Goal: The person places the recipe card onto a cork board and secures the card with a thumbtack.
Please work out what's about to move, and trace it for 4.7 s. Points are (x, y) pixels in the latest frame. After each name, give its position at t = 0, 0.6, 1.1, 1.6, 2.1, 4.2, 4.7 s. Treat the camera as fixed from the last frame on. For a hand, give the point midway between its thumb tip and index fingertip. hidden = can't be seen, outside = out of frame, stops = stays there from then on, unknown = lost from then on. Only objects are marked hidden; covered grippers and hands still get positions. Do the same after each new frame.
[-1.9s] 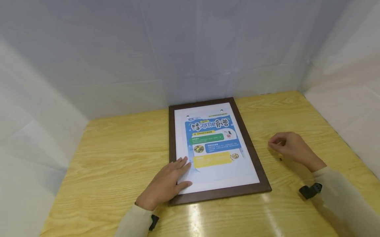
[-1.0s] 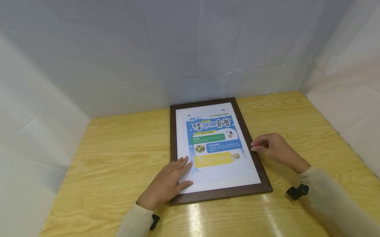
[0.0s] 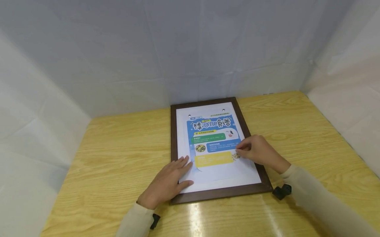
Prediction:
silver thumbtack: (236, 149) (231, 151) (228, 152) (227, 152) (226, 152) (219, 151) (216, 152)
right hand: (230, 150) (226, 152) (223, 154) (222, 153) (221, 153) (213, 152) (210, 153)

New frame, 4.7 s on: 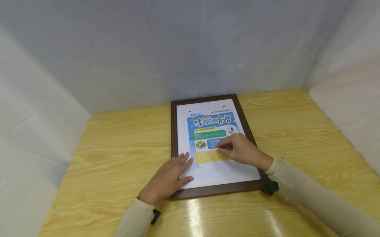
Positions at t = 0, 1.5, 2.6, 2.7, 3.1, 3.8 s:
silver thumbtack: (217, 149) (194, 171) hidden hidden hidden (196, 172)
right hand: (211, 150) (190, 170) (191, 169) (191, 169) (191, 169) (198, 160)

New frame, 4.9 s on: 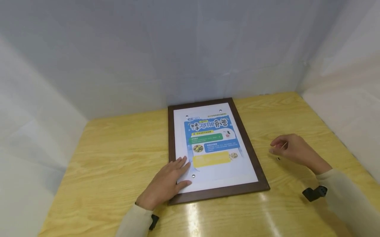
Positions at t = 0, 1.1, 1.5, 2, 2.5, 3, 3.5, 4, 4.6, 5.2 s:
silver thumbtack: (278, 158) (276, 159) (275, 157) (274, 152) (270, 149) (267, 146) (265, 146) (263, 147) stops
right hand: (262, 148) (268, 158) (268, 154) (267, 150) (263, 149) (260, 147) (257, 147) stops

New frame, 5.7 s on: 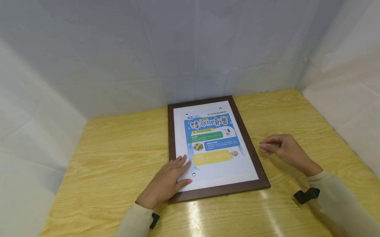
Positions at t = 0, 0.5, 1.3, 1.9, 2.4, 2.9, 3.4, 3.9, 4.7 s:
silver thumbtack: (259, 144) (258, 144) (257, 145) (254, 145) (253, 145) (252, 146) (252, 146) (250, 150) (245, 152)
right hand: (253, 144) (252, 144) (250, 145) (248, 145) (247, 145) (246, 146) (246, 145) (244, 150) (240, 153)

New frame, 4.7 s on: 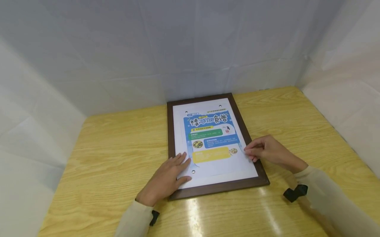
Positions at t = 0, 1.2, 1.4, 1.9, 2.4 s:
silver thumbtack: (245, 150) (237, 162) stops
right hand: (239, 151) (232, 161) stops

